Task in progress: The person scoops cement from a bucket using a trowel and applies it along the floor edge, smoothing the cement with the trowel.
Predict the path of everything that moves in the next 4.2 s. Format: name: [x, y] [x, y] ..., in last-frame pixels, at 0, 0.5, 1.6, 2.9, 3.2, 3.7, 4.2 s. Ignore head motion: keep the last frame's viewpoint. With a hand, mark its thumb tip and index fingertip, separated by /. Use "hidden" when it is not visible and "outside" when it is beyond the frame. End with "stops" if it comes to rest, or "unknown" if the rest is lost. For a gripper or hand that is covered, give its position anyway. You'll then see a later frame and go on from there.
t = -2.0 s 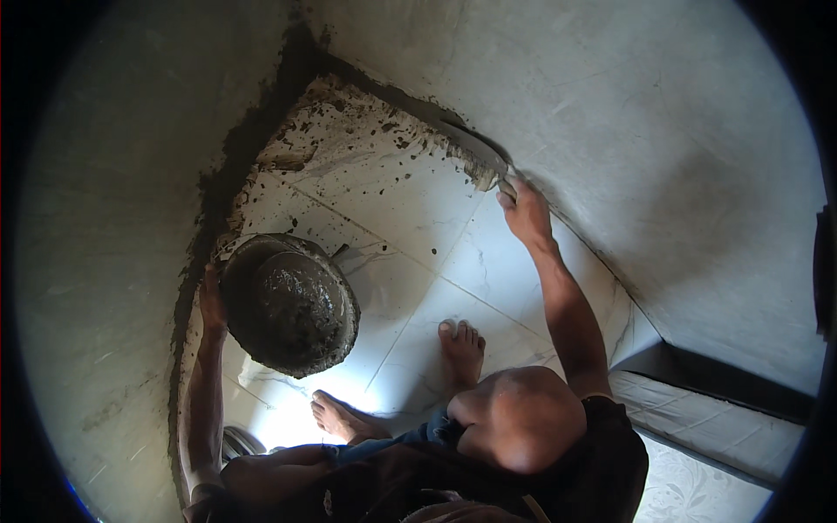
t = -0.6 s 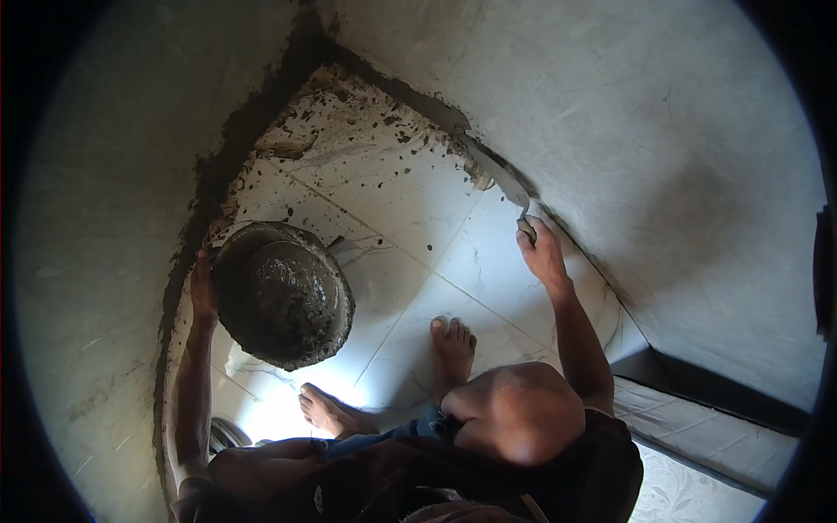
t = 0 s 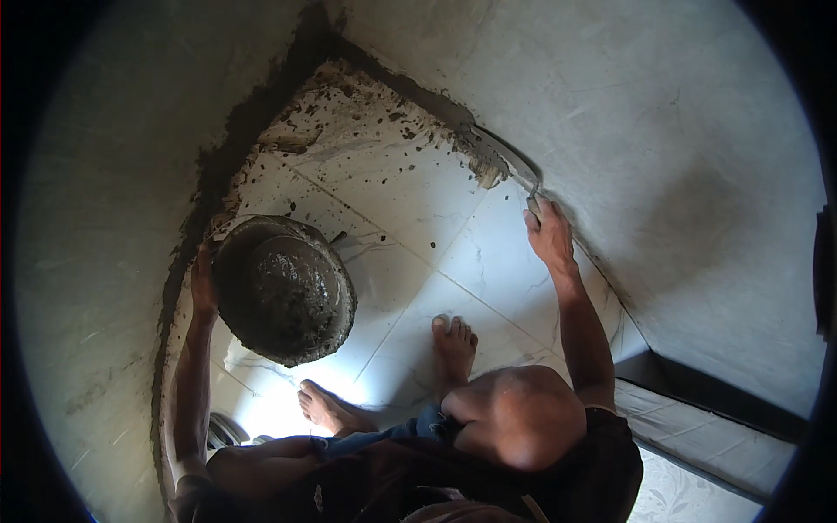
metal trowel: [514, 162] [511, 161] [520, 198] [501, 188] [496, 171] [517, 164] [489, 149]
right hand: [529, 214]/[536, 199] [525, 214]/[534, 197] [531, 246]/[539, 226] [507, 237]/[520, 218] [507, 222]/[518, 203] [519, 215]/[523, 205] [506, 197]/[510, 189]

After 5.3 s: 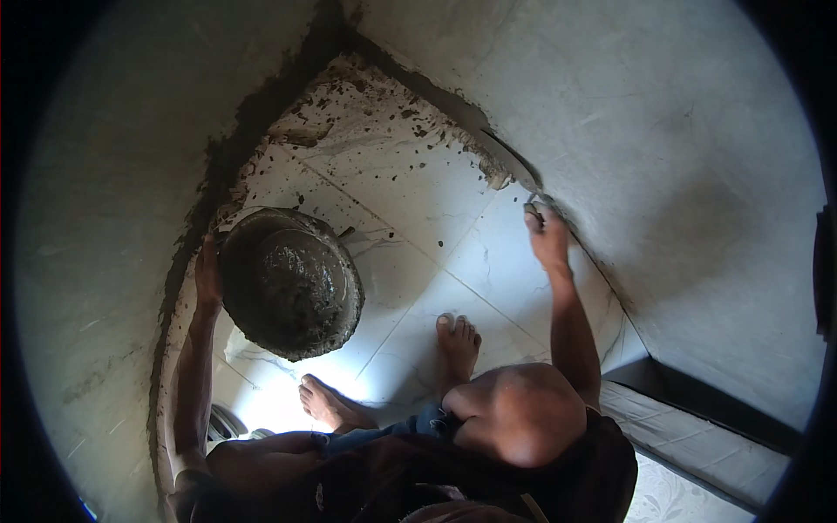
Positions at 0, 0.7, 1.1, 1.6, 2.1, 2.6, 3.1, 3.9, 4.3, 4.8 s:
metal trowel: [514, 166] [502, 148] [533, 171] [490, 151] [554, 207] [532, 182] [514, 168] [483, 160] [531, 197] [534, 218]
right hand: [529, 219]/[532, 208] [525, 202]/[529, 186] [551, 210]/[554, 200] [506, 192]/[510, 190] [562, 250]/[561, 243] [539, 232]/[542, 222] [523, 211]/[526, 206] [470, 200]/[480, 188] [538, 240]/[541, 234] [543, 262]/[548, 246]

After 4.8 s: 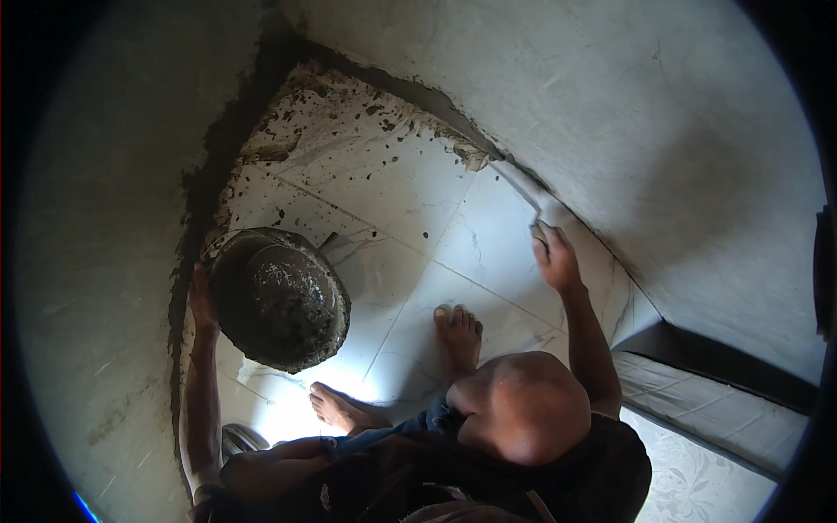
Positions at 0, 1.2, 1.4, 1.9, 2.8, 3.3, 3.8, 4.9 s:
metal trowel: [523, 195] [251, 269] [297, 286] [325, 296] [274, 265] [337, 281] [343, 305] [494, 280]
black cement bucket: [279, 301] [299, 281] [300, 279] [298, 279] [301, 281] [308, 297] [304, 295] [276, 293]
left hand: [197, 266]/[216, 259] [208, 249]/[231, 245] [212, 242]/[232, 238] [211, 226]/[236, 234] [216, 220]/[238, 232] [233, 224]/[259, 238] [230, 218]/[252, 229] [186, 263]/[206, 271]
right hand: [538, 239]/[541, 222] [292, 262]/[285, 243] [318, 271]/[319, 255] [371, 312]/[367, 277] [334, 264]/[313, 242] [378, 299]/[378, 274] [385, 316]/[385, 288] [553, 304]/[542, 285]

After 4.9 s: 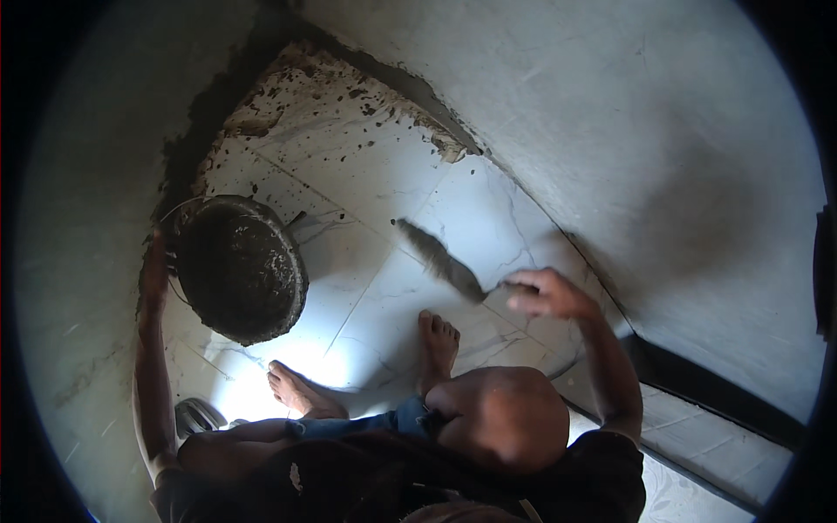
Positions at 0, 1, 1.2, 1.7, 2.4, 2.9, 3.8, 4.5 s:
metal trowel: [455, 273] [512, 190] [517, 183] [501, 177] [543, 214] [543, 221] [545, 210] [530, 201]
black cement bucket: [241, 269] [224, 273] [218, 277] [219, 277] [220, 277] [227, 273] [245, 266] [255, 263]
left hand: [157, 232]/[176, 242] [155, 244]/[171, 234] [153, 244]/[173, 236] [155, 246]/[174, 241] [158, 244]/[180, 238] [164, 250]/[184, 247] [157, 246]/[182, 236] [149, 256]/[170, 237]
right hand: [514, 303]/[505, 283] [522, 243]/[529, 224] [531, 236]/[538, 217] [507, 221]/[516, 206] [546, 260]/[553, 247] [537, 265]/[546, 253] [536, 264]/[546, 254] [528, 253]/[540, 239]

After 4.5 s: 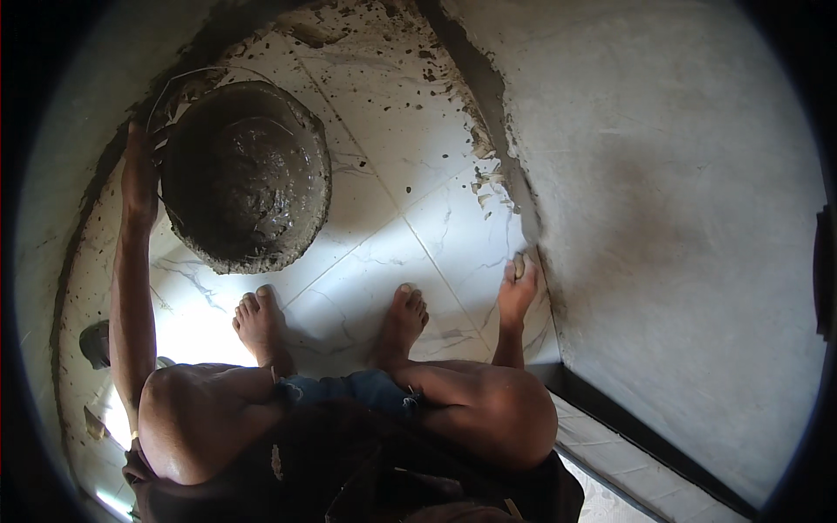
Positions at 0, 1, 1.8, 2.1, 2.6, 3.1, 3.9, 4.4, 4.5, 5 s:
metal trowel: [527, 217] [535, 212] [534, 233] [545, 255] [540, 253] [540, 235] [269, 151] [301, 219] [294, 210] [353, 213]
black cement bucket: [245, 178] [236, 178] [232, 178] [228, 182] [224, 180] [234, 178] [254, 172] [256, 177] [256, 173] [239, 175]
left hand: [129, 125]/[159, 112] [127, 131]/[158, 122] [129, 135]/[152, 125] [126, 136]/[159, 126] [125, 136]/[156, 127] [135, 135]/[168, 126] [160, 121]/[186, 129] [162, 125]/[182, 134] [162, 127]/[181, 137] [157, 143]/[170, 133]
right hand: [508, 261]/[523, 253] [531, 253]/[542, 243] [524, 274]/[535, 266] [527, 298]/[538, 291] [527, 293]/[538, 287] [527, 272]/[537, 266] [345, 177]/[329, 153] [363, 232]/[365, 201] [356, 234]/[356, 196] [411, 267]/[409, 229]

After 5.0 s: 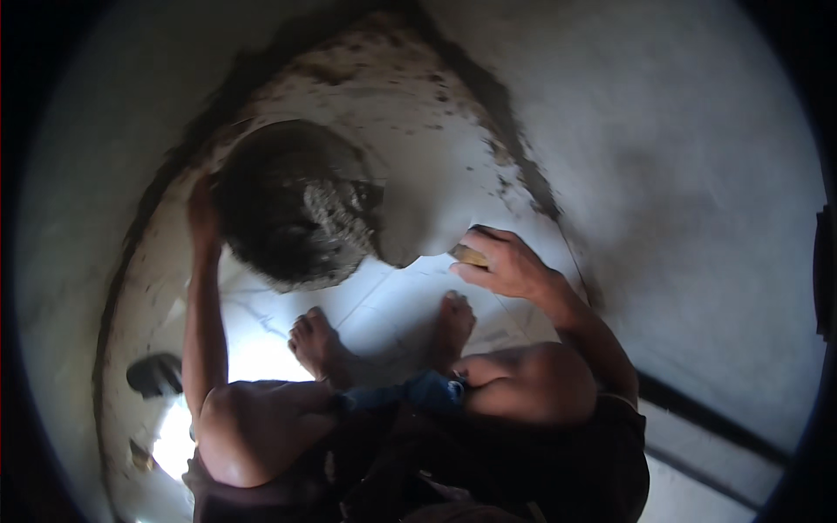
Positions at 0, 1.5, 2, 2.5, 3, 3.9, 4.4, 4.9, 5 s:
metal trowel: [408, 229] [569, 241] [562, 224] [552, 247] [562, 260] [570, 261] [553, 222] [571, 240] [553, 238]
black cement bucket: [293, 205] [249, 211] stops
left hand: [211, 179]/[221, 170] [183, 180]/[195, 176] [182, 180]/[192, 175] [181, 182]/[191, 177] stops
right hand: [463, 271]/[458, 238] [560, 281]/[571, 273] [556, 267]/[567, 259] [547, 281]/[558, 273] [556, 296]/[568, 289] [560, 300]/[572, 292] [549, 262]/[560, 254] [556, 279]/[568, 271] [548, 275]/[559, 267]

